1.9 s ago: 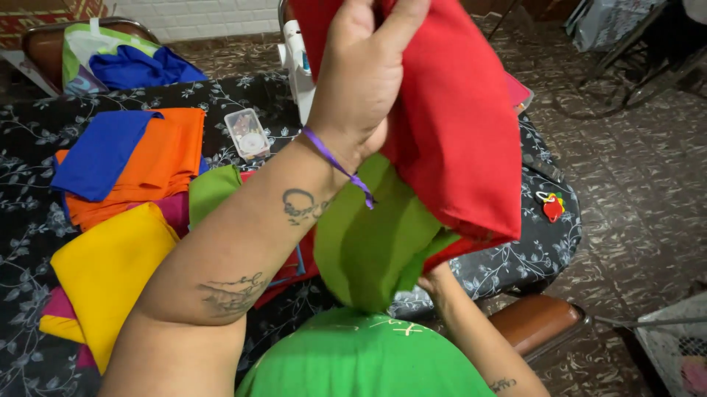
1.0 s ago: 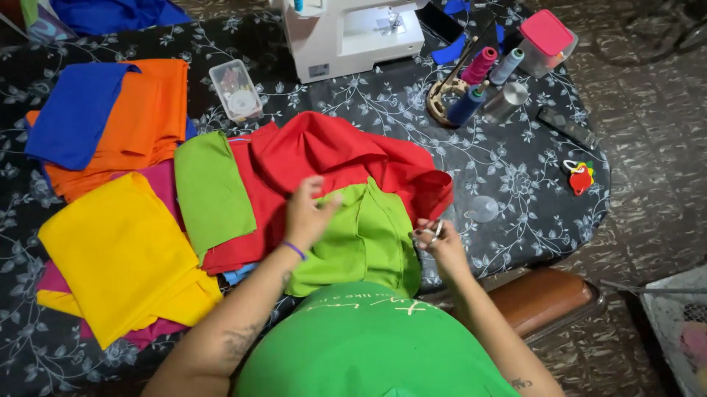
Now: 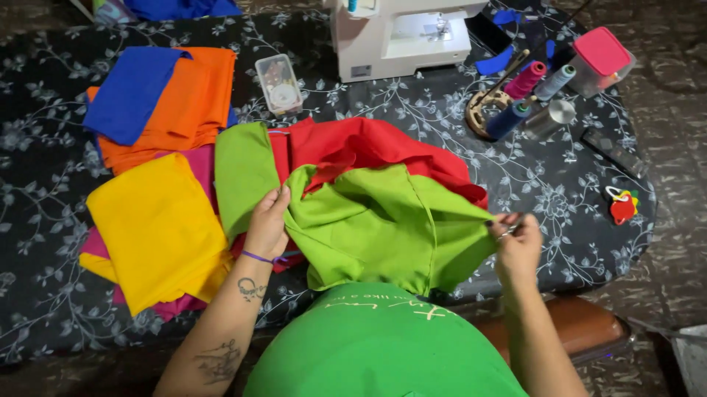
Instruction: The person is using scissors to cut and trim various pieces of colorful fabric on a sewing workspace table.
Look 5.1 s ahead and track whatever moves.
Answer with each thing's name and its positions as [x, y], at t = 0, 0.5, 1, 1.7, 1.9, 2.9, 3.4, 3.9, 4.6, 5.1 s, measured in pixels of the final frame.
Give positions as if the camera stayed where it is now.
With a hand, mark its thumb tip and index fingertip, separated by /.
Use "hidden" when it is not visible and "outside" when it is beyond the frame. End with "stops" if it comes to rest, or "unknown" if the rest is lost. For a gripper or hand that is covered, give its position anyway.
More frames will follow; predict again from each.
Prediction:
red and lime green fabric garment: [381, 204] [379, 208] [373, 211] [373, 207] [373, 208] [374, 214] [357, 219] [357, 219] [378, 216] [393, 191]
metal scissors: [511, 228] [432, 223] [348, 229] [324, 209] [331, 201] [336, 208] [358, 197] [424, 207] [437, 217] [581, 174]
left hand: [287, 186]/[297, 186] [287, 197]/[289, 192] [269, 209]/[271, 209] [278, 215]/[280, 215] [285, 221]/[287, 223] [310, 241]/[312, 247] [287, 223]/[295, 231] [227, 235]/[219, 217] [306, 230]/[309, 227] [261, 129]/[261, 125]
right hand: [488, 220]/[505, 221] [419, 254]/[431, 233] [362, 259]/[368, 233] [338, 233]/[345, 209] [339, 230]/[348, 204] [336, 235]/[354, 204] [348, 234]/[368, 202] [408, 240]/[426, 229] [430, 239]/[437, 234] [552, 176]/[571, 174]

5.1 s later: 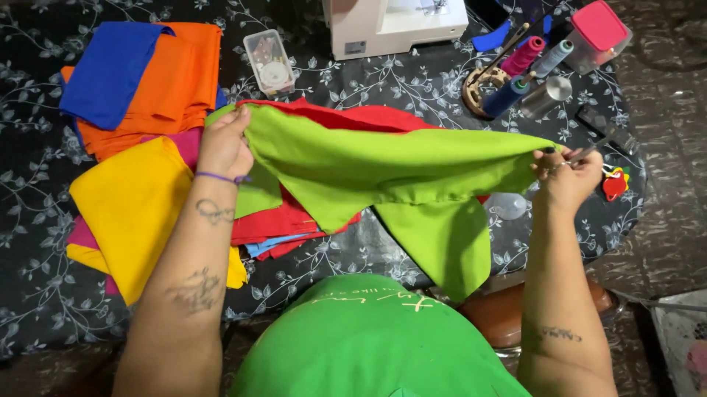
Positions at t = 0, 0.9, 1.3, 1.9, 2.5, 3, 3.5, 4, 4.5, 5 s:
red and lime green fabric garment: [392, 176] [391, 168] [388, 172] [390, 177] [376, 188] [366, 192] [369, 184] [357, 178] [364, 181] [366, 179]
metal scissors: [579, 156] [522, 182] [525, 193] [545, 209] [506, 241] [501, 234] [499, 174] [469, 187] [469, 201] [464, 203]
left hand: [250, 112]/[250, 108] [284, 144]/[271, 139] [290, 169]/[277, 160] [272, 167]/[261, 160] [267, 216]/[258, 202] [261, 223]/[255, 216] [270, 171]/[254, 169] [245, 170]/[248, 171] [296, 193]/[290, 184] [274, 179]/[285, 174]
right hand: [550, 158]/[569, 156] [491, 199]/[510, 197] [494, 200]/[509, 204] [511, 213]/[528, 216] [488, 264]/[495, 261] [489, 257]/[498, 250] [472, 192]/[493, 187] [459, 215]/[471, 205] [456, 230]/[465, 220] [452, 232]/[462, 225]

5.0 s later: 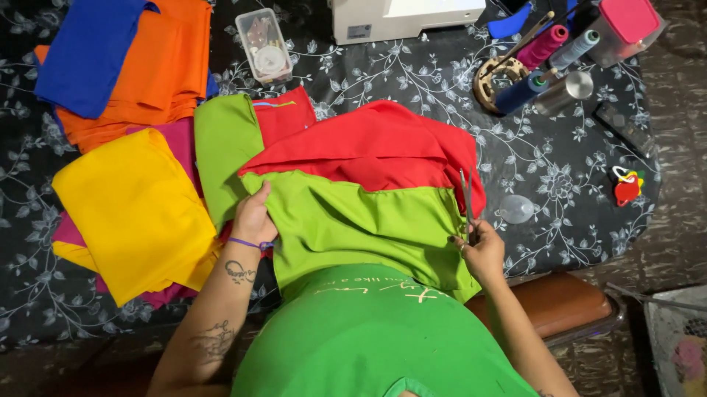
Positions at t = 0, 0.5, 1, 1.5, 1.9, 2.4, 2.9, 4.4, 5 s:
red and lime green fabric garment: [367, 193] [371, 194] [374, 198] [386, 193] stops
metal scissors: [468, 211] [466, 209] [450, 207] [380, 228] stops
left hand: [269, 183]/[281, 176] [280, 188]/[285, 172] [305, 200]/[297, 185] [333, 211]/[333, 195] [336, 213]/[337, 198] [333, 214]/[337, 205] [328, 214]/[333, 205] [338, 212]/[342, 206] [334, 212]/[339, 205]
right hand: [454, 240]/[465, 234] [454, 239]/[466, 229] [447, 230]/[459, 220] [385, 243]/[399, 226] [384, 239]/[397, 223] [384, 242]/[397, 222] [387, 238]/[398, 221] [393, 237]/[404, 219] [400, 234]/[406, 221]

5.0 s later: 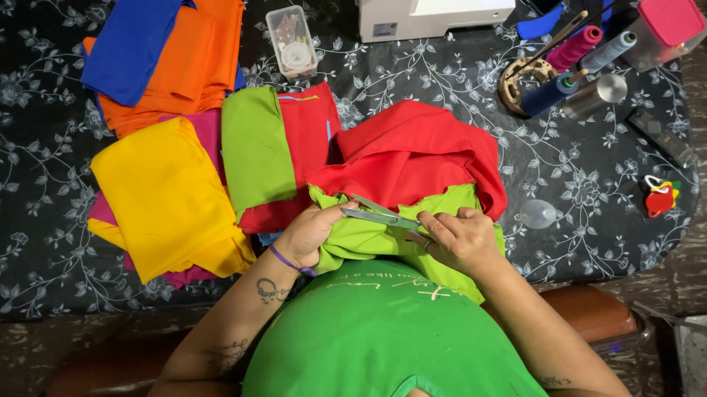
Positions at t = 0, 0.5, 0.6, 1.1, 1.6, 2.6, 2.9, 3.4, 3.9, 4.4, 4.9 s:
red and lime green fabric garment: [407, 193] [404, 195] [403, 195] [400, 193] [388, 191] [401, 197] [403, 196] [399, 198] [400, 192] [403, 191] [406, 190]
metal scissors: [395, 221] [410, 202] [409, 205] [422, 191] [449, 187] [419, 198] [402, 201] [473, 189] [465, 188] [511, 195] [434, 228]
left hand: [351, 205]/[356, 199] [352, 198]/[358, 195] [352, 197]/[359, 195] [335, 187]/[350, 189] [292, 200]/[296, 187] [366, 208]/[374, 208] [392, 221]/[391, 210] [339, 202]/[346, 196] [417, 215]/[421, 214] [412, 225]/[412, 213] [410, 225]/[416, 211]
right hand: [415, 229]/[422, 216] [408, 235]/[426, 206] [407, 237]/[425, 207] [413, 218]/[427, 197] [427, 199]/[435, 197] [416, 217]/[421, 208] [401, 219]/[408, 209] [442, 211]/[461, 203] [430, 217]/[450, 207] [471, 211]/[492, 207] [436, 265]/[448, 229]

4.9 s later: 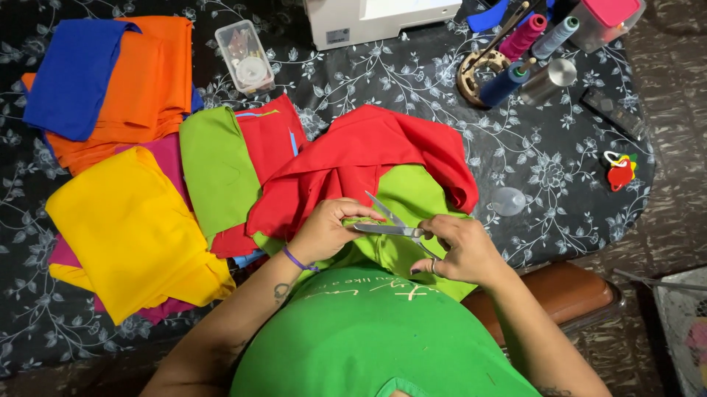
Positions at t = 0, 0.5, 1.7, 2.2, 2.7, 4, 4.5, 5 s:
left hand: [378, 231]/[383, 217] [383, 237]/[387, 222] [378, 237]/[371, 201] [376, 243]/[374, 186] [378, 246]/[371, 181] [375, 243]/[371, 179] [379, 244]/[375, 181] [371, 215]/[373, 206]
right hand: [409, 267]/[418, 229] [406, 266]/[414, 227] [431, 273]/[432, 227] [433, 276]/[429, 228] [435, 273]/[428, 228] [433, 267]/[429, 236] [425, 272]/[423, 231] [411, 267]/[424, 232]

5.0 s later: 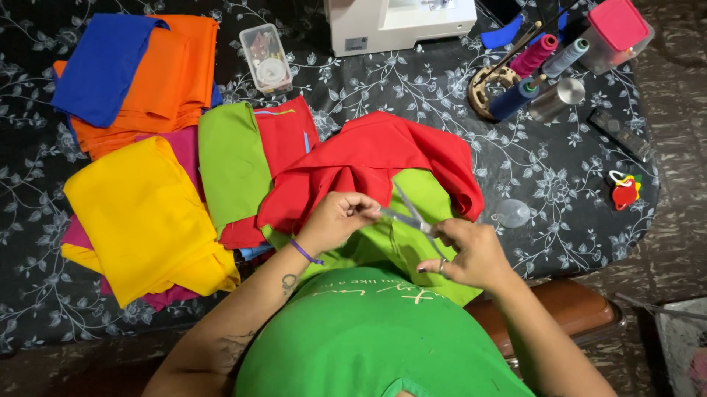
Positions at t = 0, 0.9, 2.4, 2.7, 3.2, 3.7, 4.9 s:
metal scissors: [420, 224] [403, 219] [428, 204] [417, 202] [462, 199] [456, 198] [488, 217]
left hand: [381, 215]/[383, 207] [380, 212]/[383, 198] [369, 201]/[373, 193] [353, 188]/[356, 179] [251, 168]/[252, 161] [206, 176]/[207, 169] [246, 188]/[244, 180]
right hand: [417, 268]/[431, 235] [409, 240]/[428, 220] [410, 237]/[435, 217] [409, 228]/[421, 216] [438, 226]/[453, 220] [438, 228]/[451, 219] [473, 240]/[495, 224]

